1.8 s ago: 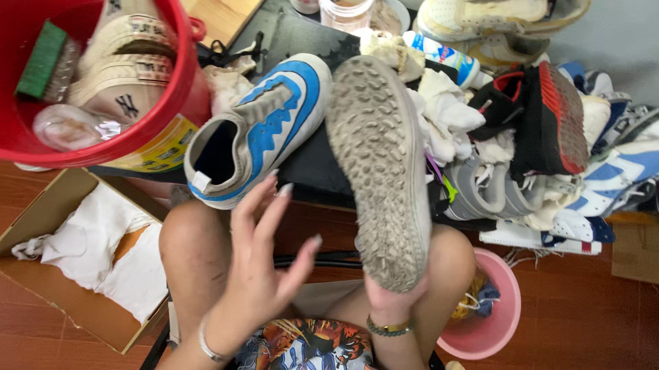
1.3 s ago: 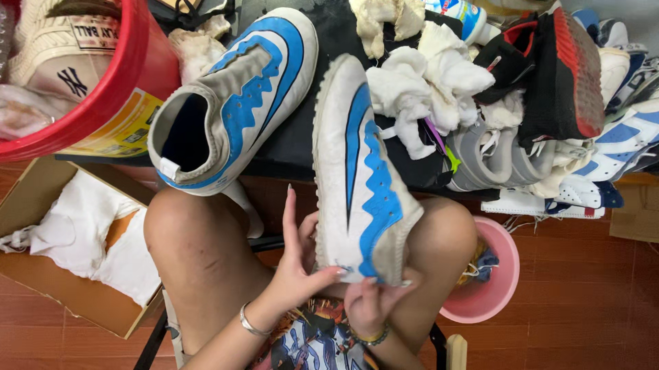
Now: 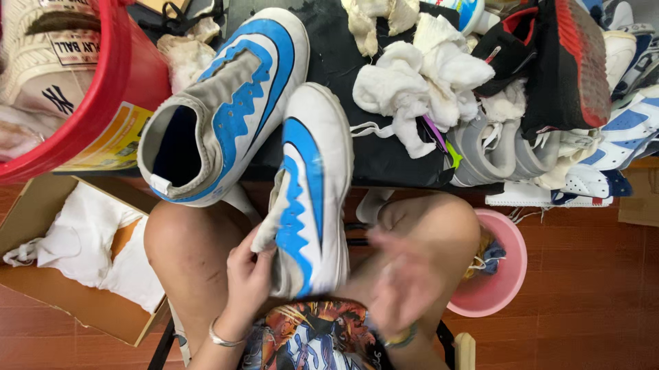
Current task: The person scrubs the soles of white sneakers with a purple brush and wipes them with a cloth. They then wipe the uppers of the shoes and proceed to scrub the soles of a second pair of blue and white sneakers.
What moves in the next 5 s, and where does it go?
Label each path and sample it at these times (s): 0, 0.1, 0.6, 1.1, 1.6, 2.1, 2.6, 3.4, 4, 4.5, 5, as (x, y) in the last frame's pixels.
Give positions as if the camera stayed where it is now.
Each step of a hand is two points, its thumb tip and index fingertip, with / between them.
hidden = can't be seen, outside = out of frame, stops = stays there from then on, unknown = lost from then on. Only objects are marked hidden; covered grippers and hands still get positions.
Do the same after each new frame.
blue and white sneaker: (309, 193) (313, 216) (329, 203) (306, 176) (290, 178) (298, 148) (314, 149) (318, 112) (324, 96) (316, 107) (298, 203)
purple and black toothbrush: (433, 132) (433, 132) (433, 132) (433, 132) (420, 144) (452, 112) (498, 103) outside outside (420, 44) (369, 212)
crumpled white cloth: (393, 95) (393, 95) (393, 95) (393, 95) (393, 95) (411, 111) (404, 132) stops
left hand: (273, 243)/(275, 222) (293, 249)/(304, 232) (305, 226)/(316, 202) (297, 290)/(248, 212) (278, 267)/(230, 202) (297, 241)/(238, 177) (312, 233)/(255, 181) (326, 189)/(265, 141) (337, 180)/(274, 127) (329, 193)/(265, 138) (274, 299)/(214, 219)
right hand: (384, 270)/(394, 256) (413, 228)/(431, 191) (332, 248)/(399, 185) (304, 234)/(375, 168) (414, 146)/(428, 123) (464, 125)/(456, 104) (557, 155)/(531, 115) outside outside (473, 43)/(456, 60) (387, 235)/(391, 229)

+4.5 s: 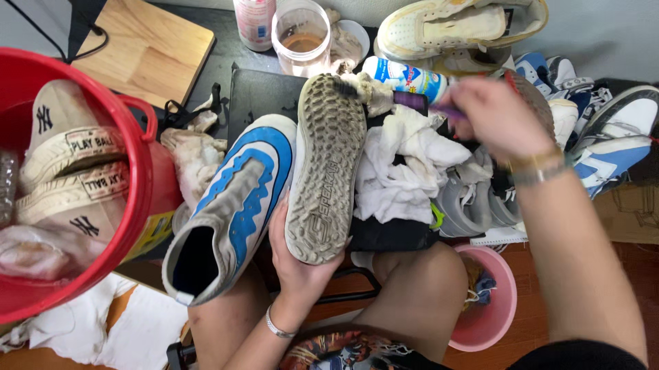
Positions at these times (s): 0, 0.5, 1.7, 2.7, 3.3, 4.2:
blue and white sneaker: (324, 170) (319, 256) (323, 250) (324, 253) (326, 249) (332, 245)
purple and black toothbrush: (407, 100) (384, 256) (397, 224) (382, 224) (399, 246) (386, 299)
left hand: (346, 242)/(285, 205) (309, 351)/(246, 283) (314, 325)/(264, 281) (312, 326)/(261, 295) (313, 322)/(265, 279) (324, 323)/(265, 288)
right hand: (452, 94)/(439, 109) (403, 273)/(406, 267) (400, 253)/(410, 258) (388, 245)/(409, 255) (407, 264)/(419, 270) (394, 317)/(405, 321)

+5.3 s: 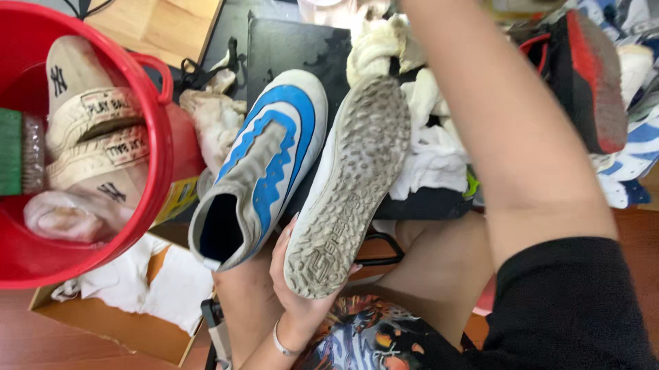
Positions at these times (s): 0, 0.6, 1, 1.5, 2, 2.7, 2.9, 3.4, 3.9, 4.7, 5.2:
blue and white sneaker: (347, 187) (353, 151) (350, 146) (355, 183) (350, 217) (345, 217) (344, 215) (345, 223) (348, 233) (352, 242) (353, 240)
purple and black toothbrush: hidden hidden hidden (427, 177) (385, 259) (374, 271) (383, 240) (361, 269) (362, 280) (355, 310) (353, 315)
left hand: (358, 267)/(287, 232) (367, 229)/(300, 199) (368, 220)/(300, 190) (360, 257)/(295, 220) (340, 292)/(281, 246) (339, 289)/(280, 246) (338, 289)/(278, 244) (342, 289)/(283, 253) (348, 290)/(290, 259) (356, 287)/(295, 260) (351, 279)/(294, 256)

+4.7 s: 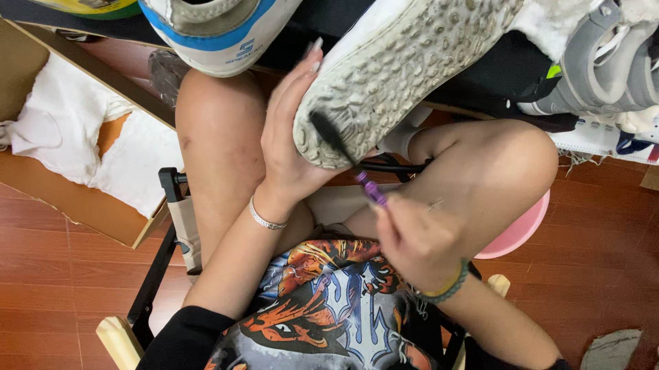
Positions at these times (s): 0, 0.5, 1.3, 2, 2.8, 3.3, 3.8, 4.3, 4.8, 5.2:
blue and white sneaker: (396, 64) (397, 64) (387, 66) (373, 67) (366, 61) (372, 59) (364, 47) (361, 49) (363, 49) (366, 54)
purple and black toothbrush: (364, 179) (360, 186) (362, 196) (397, 169) (460, 91) (401, 148) (521, 11) (512, 3) (486, 34) (515, 14)
left hand: (377, 144)/(313, 69) (373, 133)/(311, 64) (362, 122)/(309, 65) (372, 131)/(297, 64) (352, 140)/(277, 66) (329, 153)/(259, 67) (323, 150)/(260, 72) (321, 149)/(260, 74) (324, 150)/(264, 76) (326, 146)/(263, 72)
right hand: (386, 202)/(393, 198) (382, 208)/(389, 203) (383, 215)/(390, 209) (403, 194)/(412, 206) (447, 138)/(454, 156) (438, 158)/(447, 170) (493, 76)/(498, 95) (486, 53)/(500, 87) (483, 74)/(495, 101) (509, 50)/(519, 83)

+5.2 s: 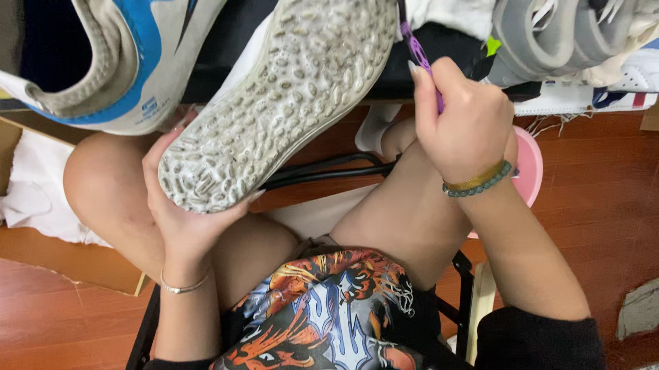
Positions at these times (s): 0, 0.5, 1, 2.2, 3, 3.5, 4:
blue and white sneaker: (283, 98) (282, 97) (285, 100) (284, 101) (276, 107) (279, 112) (283, 114)
purple and black toothbrush: (412, 43) (427, 45) (370, 125) (327, 158) (375, 131) (369, 125) (342, 170)
left hand: (261, 191)/(181, 133) (260, 189)/(180, 136) (269, 191)/(184, 139) (269, 191)/(183, 141) (275, 196)/(181, 143) (278, 193)/(188, 141) (280, 189)/(191, 141)
right hand: (414, 76)/(433, 104) (429, 89)/(442, 113) (371, 168)/(381, 181) (362, 160)/(379, 174) (377, 171)/(391, 190) (364, 182)/(382, 197) (360, 180)/(376, 195)

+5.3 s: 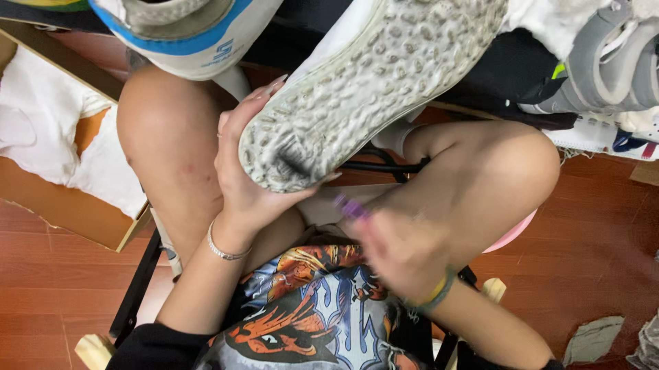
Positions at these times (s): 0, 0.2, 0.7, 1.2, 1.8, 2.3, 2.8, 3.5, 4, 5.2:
blue and white sneaker: (371, 82) (367, 83) (373, 71) (379, 68) (353, 65) (349, 67) (350, 60) (354, 57) (365, 49) (355, 54)
purple and black toothbrush: (343, 202) (457, 106) (386, 141) (453, 127) (432, 135) (466, 88) (502, 34) (486, 76) (434, 42) (481, 41)
left hand: (331, 168)/(263, 94) (332, 167)/(264, 97) (325, 164)/(265, 93) (324, 163)/(265, 88) (322, 163)/(249, 84) (323, 158)/(248, 87) (325, 155)/(250, 84) stops
right hand: (369, 217)/(387, 227) (447, 148)/(449, 167) (423, 159)/(430, 170) (458, 158)/(458, 170) (438, 163)/(441, 176) (466, 120)/(469, 140) (495, 70)/(496, 102) (480, 111)/(476, 136) (460, 65)/(475, 100) (462, 101)/(478, 125)

